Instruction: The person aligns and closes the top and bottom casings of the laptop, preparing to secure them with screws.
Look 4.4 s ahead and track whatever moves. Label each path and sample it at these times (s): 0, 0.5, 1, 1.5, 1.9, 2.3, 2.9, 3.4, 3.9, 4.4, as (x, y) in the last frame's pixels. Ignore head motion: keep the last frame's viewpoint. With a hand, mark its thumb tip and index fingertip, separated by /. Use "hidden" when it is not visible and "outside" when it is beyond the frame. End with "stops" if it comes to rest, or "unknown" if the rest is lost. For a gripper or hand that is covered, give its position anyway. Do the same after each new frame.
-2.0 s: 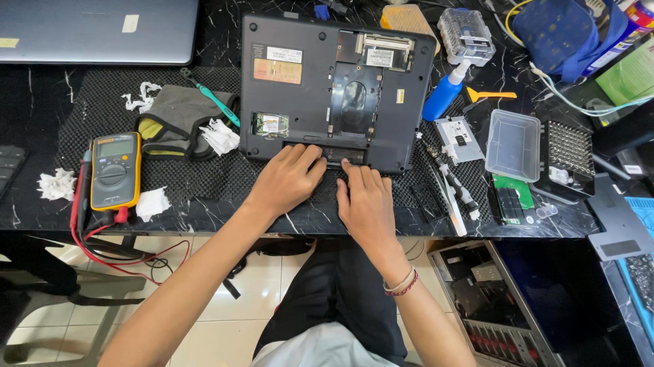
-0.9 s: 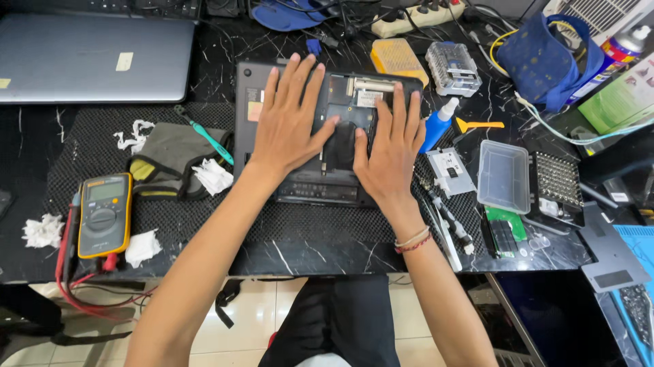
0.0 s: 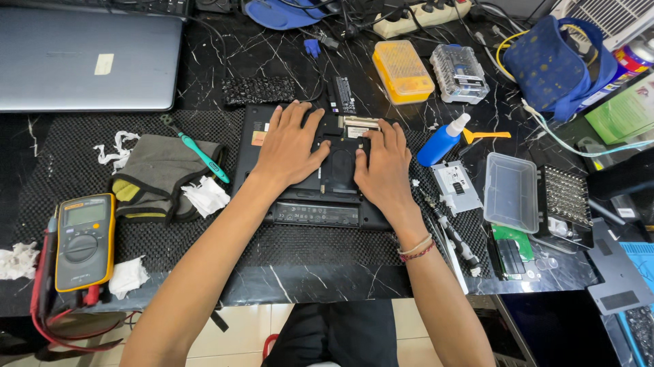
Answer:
black laptop with open underside bays: (321, 166) (318, 168) (328, 185) (318, 234) (315, 234) (317, 233) (315, 239) (319, 242) (318, 241) (323, 227)
left hand: (330, 149)/(323, 117) (281, 151)/(261, 118) (269, 161)/(255, 132) (268, 225)/(254, 187) (280, 211)/(246, 169) (326, 229)/(321, 189) (326, 262)/(299, 203) (341, 247)/(328, 190) (350, 187)/(340, 174) (346, 155)/(335, 166)
right hand: (363, 158)/(366, 141) (383, 155)/(407, 139) (395, 171)/(419, 147) (379, 224)/(406, 195) (358, 224)/(390, 192) (332, 233)/(332, 194) (365, 268)/(378, 221) (330, 319)/(350, 240) (343, 314)/(352, 270) (362, 298)/(370, 251)

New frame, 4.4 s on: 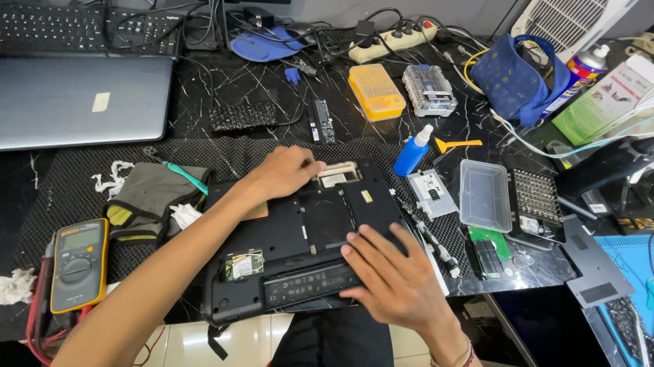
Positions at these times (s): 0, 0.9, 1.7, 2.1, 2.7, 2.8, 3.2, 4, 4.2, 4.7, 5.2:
black laptop with open underside bays: (305, 236) (335, 233) (326, 247) (326, 238) (320, 232) (321, 233) (319, 237) stops
left hand: (325, 170)/(316, 181) (256, 221)/(265, 210) (313, 321)/(296, 294) (345, 301)/(341, 297) (344, 298)/(335, 289) (342, 299)/(336, 289) (295, 193)/(299, 197) (290, 186)/(301, 192) (291, 188)/(300, 196) (286, 185)/(296, 191) (286, 185)/(295, 192)
right hand: (339, 299)/(345, 254) (371, 210)/(375, 164) (334, 209)/(314, 168) (301, 223)/(277, 175) (296, 218)/(273, 179) (295, 218)/(276, 180) (313, 237)/(304, 196) (329, 231)/(319, 201) (330, 233)/(321, 204) stops

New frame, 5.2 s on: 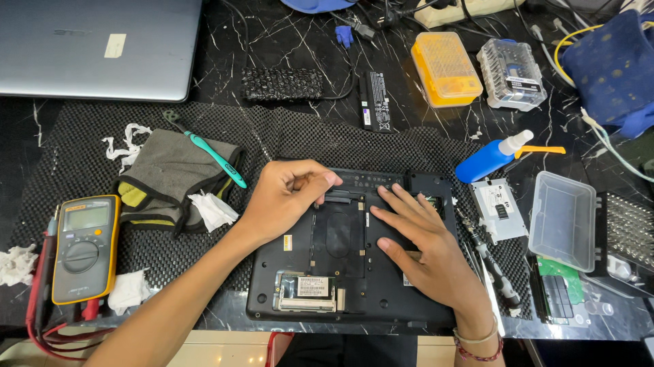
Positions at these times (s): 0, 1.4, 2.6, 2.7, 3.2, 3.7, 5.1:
left hand: (332, 183)/(342, 192) (401, 232)/(379, 237) (460, 264)/(471, 254) (460, 271)/(467, 265) (468, 272)/(457, 269) (466, 271)/(481, 266) (482, 285)/(480, 265)
right hand: (382, 248)/(373, 213) (403, 233)/(400, 240) (531, 300)/(534, 301) (522, 297)/(519, 293) (488, 302)/(488, 291) (485, 301)/(487, 289) (503, 250)/(520, 227)

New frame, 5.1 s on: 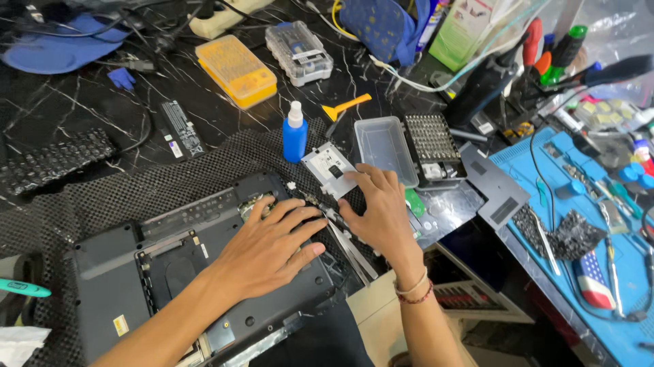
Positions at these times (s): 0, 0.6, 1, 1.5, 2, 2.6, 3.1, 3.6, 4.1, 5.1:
metal hard drive caddy with yellow tape: (332, 169) (345, 159) (348, 181) (352, 193) (349, 195) (347, 192) (320, 211) (197, 257) (153, 292) (152, 303)
left hand: (323, 253)/(325, 233) (320, 210)/(319, 203) (321, 206)/(319, 188) (324, 221)/(330, 195) (316, 213)/(321, 201) (320, 221)/(326, 192) (297, 252)/(297, 202) (216, 325)/(158, 264) (176, 352)/(110, 305) (135, 345)/(116, 321)
right hand: (343, 208)/(347, 182) (348, 202)/(368, 180) (387, 190)/(375, 195) (396, 198)/(377, 196) (386, 208)/(389, 192) (385, 208)/(387, 195) (366, 213)/(367, 198) (242, 263)/(240, 223) (191, 296)/(181, 239) (183, 315)/(176, 252)

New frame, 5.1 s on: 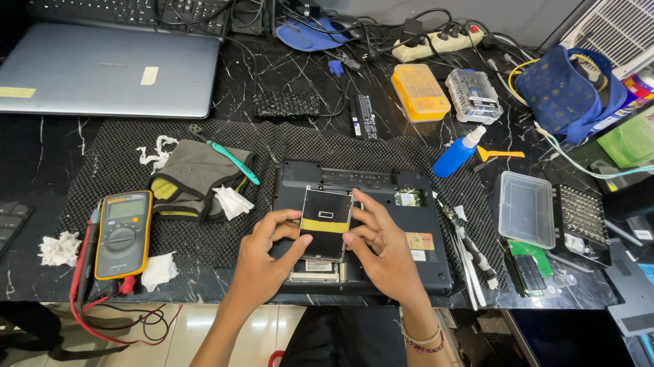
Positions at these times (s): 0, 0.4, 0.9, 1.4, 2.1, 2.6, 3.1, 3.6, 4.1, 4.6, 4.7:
metal hard drive caddy with yellow tape: (326, 223) (363, 226) (484, 262) (520, 265) (508, 256) (511, 248) (465, 232) (456, 235) (467, 234) (462, 234) (459, 232)
small solid black plastic cover: (529, 273) (529, 273) (529, 273) (529, 273) (529, 272) (530, 271) (512, 259) (513, 254) (508, 262) stops
left hand: (309, 244)/(302, 222) (344, 244)/(338, 225) (470, 293)/(473, 232) (503, 292)/(517, 257) (498, 283)/(503, 246) (507, 279)/(500, 237) (456, 263)/(462, 240) (447, 267)/(452, 241) (461, 276)/(464, 233) (462, 277)/(459, 229) (459, 276)/(458, 228)
right hand: (347, 241)/(358, 196) (386, 243)/(399, 202) (504, 288)/(530, 258) (534, 309)/(560, 297) (512, 285)/(539, 274) (538, 284)/(540, 290) (513, 274)/(527, 281) (513, 271)/(533, 263) (519, 280)/(521, 286) (463, 302)/(464, 295) (471, 298)/(468, 295)

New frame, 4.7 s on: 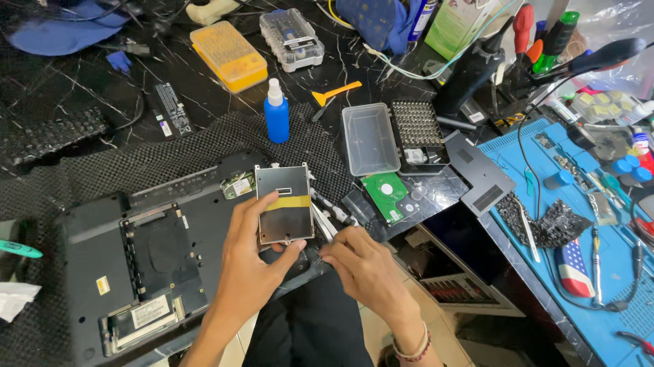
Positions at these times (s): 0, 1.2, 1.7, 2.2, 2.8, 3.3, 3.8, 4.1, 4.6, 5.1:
metal hard drive caddy with yellow tape: (284, 204) (276, 217) (258, 215) (227, 216) (231, 195) (232, 175) (233, 175) (237, 175) (248, 194) (193, 233)
black plastic slotted frame: (319, 255) (334, 223) (333, 216) (320, 207) (305, 172) (296, 156) (298, 163) (291, 169) (315, 203) (264, 220)
left hand: (300, 248)/(282, 200) (297, 260)/(270, 218) (271, 253)/(255, 211) (242, 255)/(223, 212) (240, 233)/(228, 191) (227, 211)/(227, 169) (240, 204)/(223, 174) (248, 206)/(229, 174) (258, 226)/(238, 192) (213, 274)/(189, 229)
right hand: (327, 259)/(326, 257) (359, 236)/(355, 240) (356, 229)/(356, 229) (334, 230)/(337, 211) (324, 188)/(320, 184) (310, 162)/(309, 148) (313, 175)/(310, 156) (311, 170)/(305, 157) (339, 201)/(327, 186) (284, 238)/(290, 238)

